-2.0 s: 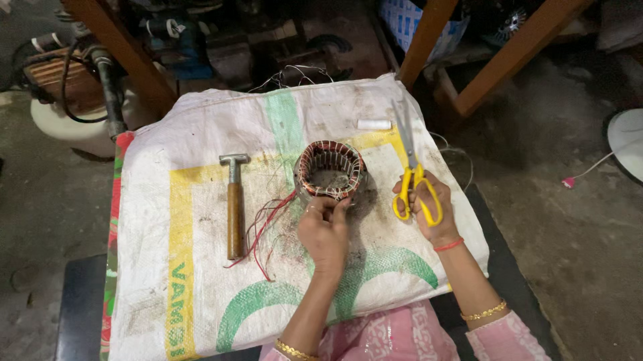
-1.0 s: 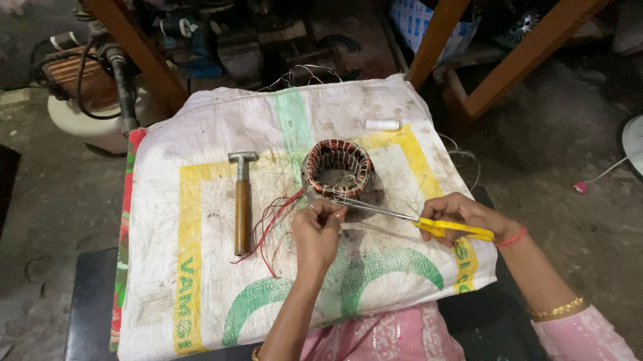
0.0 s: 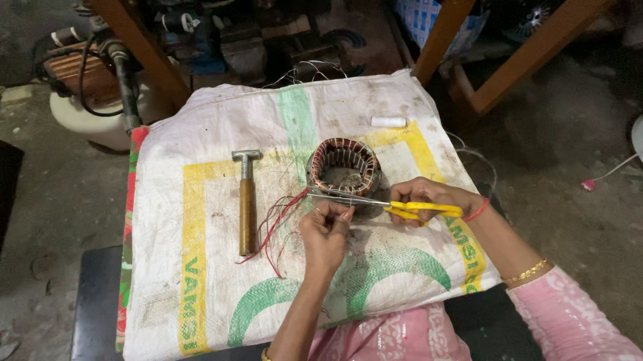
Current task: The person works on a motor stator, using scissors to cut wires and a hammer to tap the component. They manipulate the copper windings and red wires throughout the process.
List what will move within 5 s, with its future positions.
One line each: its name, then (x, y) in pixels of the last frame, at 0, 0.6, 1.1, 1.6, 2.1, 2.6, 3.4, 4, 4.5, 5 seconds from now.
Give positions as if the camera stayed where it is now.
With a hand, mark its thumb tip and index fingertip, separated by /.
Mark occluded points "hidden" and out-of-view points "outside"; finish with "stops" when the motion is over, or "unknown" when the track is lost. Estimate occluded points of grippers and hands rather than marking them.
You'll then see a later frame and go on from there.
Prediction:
yellow-handled scissors: (389, 206) (388, 205) (388, 206) (390, 208) (391, 206) (388, 205) (449, 190) (396, 201) (428, 217) (428, 217)
left hand: (346, 214)/(348, 215) (348, 215)/(349, 218) (353, 216)/(351, 220) (347, 221)/(349, 217) (354, 215)/(354, 218) (350, 208)/(350, 214) (260, 189)/(259, 185) (316, 197)/(305, 174) (325, 200)/(313, 176) (311, 193)/(303, 169)
right hand: (417, 217)/(394, 214) (419, 213)/(393, 217) (419, 216)/(396, 217) (422, 219)/(394, 220) (423, 218)/(394, 218) (420, 217)/(394, 219) (458, 214)/(444, 196) (400, 200)/(411, 183) (343, 195)/(349, 183) (353, 191)/(362, 167)

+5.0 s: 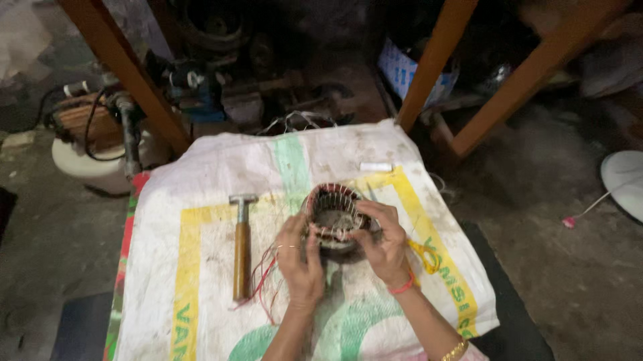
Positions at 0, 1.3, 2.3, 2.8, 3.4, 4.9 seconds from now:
copper-wound motor stator with red wires: (336, 218) (344, 217) (349, 258) (351, 265) (348, 241) (330, 220)
left hand: (310, 231)/(303, 208) (316, 183)/(332, 185) (273, 240)/(302, 213) (310, 234)/(315, 215) (329, 213)/(333, 193) (310, 188)/(312, 180)
right hand: (350, 228)/(358, 206) (398, 163)/(357, 171) (351, 268)/(365, 214) (370, 259)/(366, 224) (361, 205)/(346, 195) (346, 238)/(336, 221)

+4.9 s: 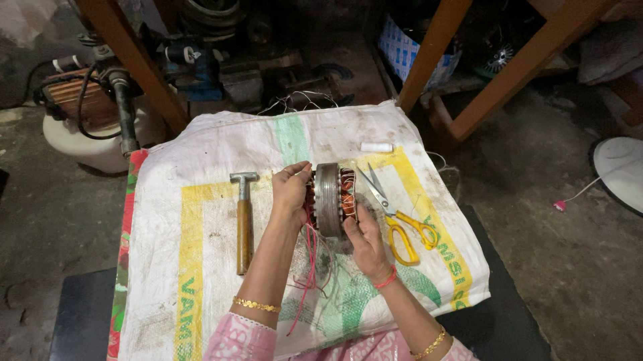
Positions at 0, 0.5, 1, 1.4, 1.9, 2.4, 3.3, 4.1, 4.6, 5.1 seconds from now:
yellow-handled scissors: (390, 214) (390, 214) (390, 214) (390, 214) (390, 214) (390, 214) (390, 214) (390, 214) (391, 197) (391, 181)
left hand: (308, 170)/(311, 162) (308, 170)/(310, 163) (308, 169)/(310, 165) (307, 168)/(310, 166) (310, 168)/(313, 164) (289, 158)/(304, 157) (313, 204)/(308, 186) (315, 205)/(310, 188) (313, 212)/(307, 196) (317, 204)/(310, 188)
right hand: (347, 217)/(335, 201) (346, 217)/(336, 205) (346, 205)/(359, 185) (340, 202)/(351, 202) (353, 195)/(355, 200) (346, 213)/(340, 206) (355, 185)/(348, 192) (359, 186)/(349, 189) (382, 202)/(384, 191) (382, 177)/(387, 159)

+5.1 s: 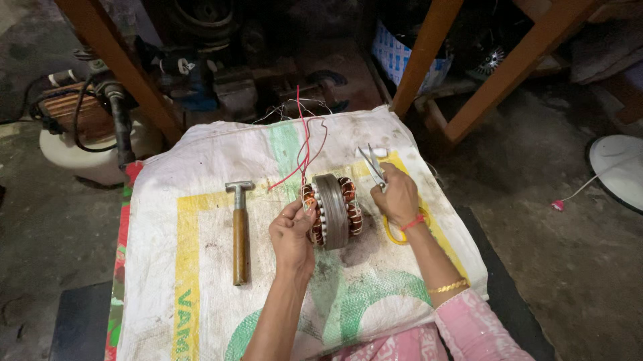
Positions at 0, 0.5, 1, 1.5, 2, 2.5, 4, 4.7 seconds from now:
copper-wound motor stator with red wires: (331, 211) (332, 212) (333, 211) (328, 195) (327, 190) (326, 192) (326, 184) (326, 192)
yellow-handled scissors: (386, 192) (377, 192) (377, 202) stops
left hand: (313, 215)/(306, 200) (313, 214)/(306, 198) (312, 211)/(309, 200) (307, 218)/(310, 206) (301, 216)/(306, 210) (268, 217)/(278, 212) (390, 135)/(391, 134) (287, 188)/(283, 178)
right hand: (378, 186)/(382, 167) (359, 190)/(369, 187) (369, 181)/(372, 176) (349, 212)/(347, 202) (349, 213)/(343, 200) (346, 215)/(339, 208) (357, 216)/(361, 220) (346, 219)/(351, 219)

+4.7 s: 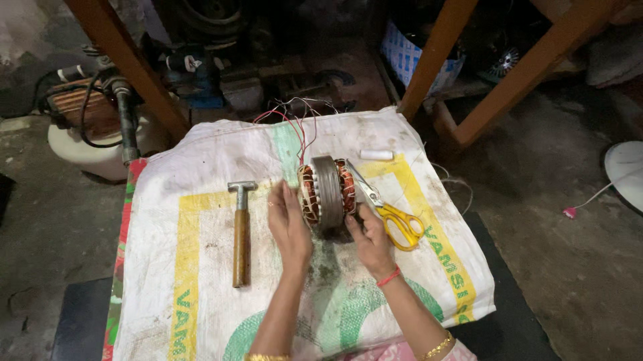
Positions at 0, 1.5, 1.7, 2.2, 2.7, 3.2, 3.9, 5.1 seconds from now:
copper-wound motor stator with red wires: (327, 193) (323, 195) (323, 195) (320, 193) (320, 192) (321, 194) (320, 193) (325, 206)
left hand: (287, 189)/(283, 178) (303, 214)/(309, 228) (305, 212)/(309, 227) (302, 214)/(310, 228) (302, 213)/(307, 229) (303, 209)/(313, 219) (314, 204)/(319, 216) (299, 190)/(305, 212)
right hand: (347, 220)/(352, 220) (347, 221)/(340, 202) (348, 215)/(339, 203) (345, 213)/(337, 205) (345, 213)/(340, 209) (341, 218)/(338, 197) (329, 219)/(327, 198) (351, 220)/(343, 218)

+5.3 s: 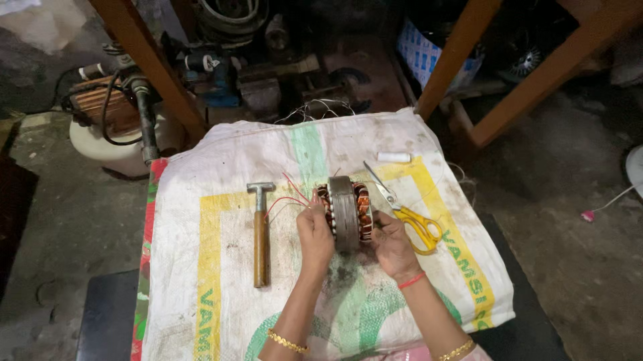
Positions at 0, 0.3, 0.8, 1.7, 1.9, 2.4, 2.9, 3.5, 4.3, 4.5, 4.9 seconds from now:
left hand: (317, 204)/(324, 224) (315, 200)/(324, 225) (313, 199)/(328, 211) (315, 199)/(329, 217) (313, 201)/(326, 220) (316, 199)/(329, 218) (314, 195)/(326, 219) (314, 197)/(325, 218) (313, 191)/(329, 219) (309, 206)/(338, 210) (333, 219)/(337, 226)
right hand: (372, 231)/(366, 215) (374, 232)/(369, 212) (362, 218)/(367, 219) (364, 217)/(367, 224) (361, 215)/(368, 222) (377, 217)/(368, 221) (367, 215)/(368, 224) (362, 217)/(369, 231) (373, 231)/(362, 223) (378, 222)/(377, 231) (383, 219)/(370, 204)

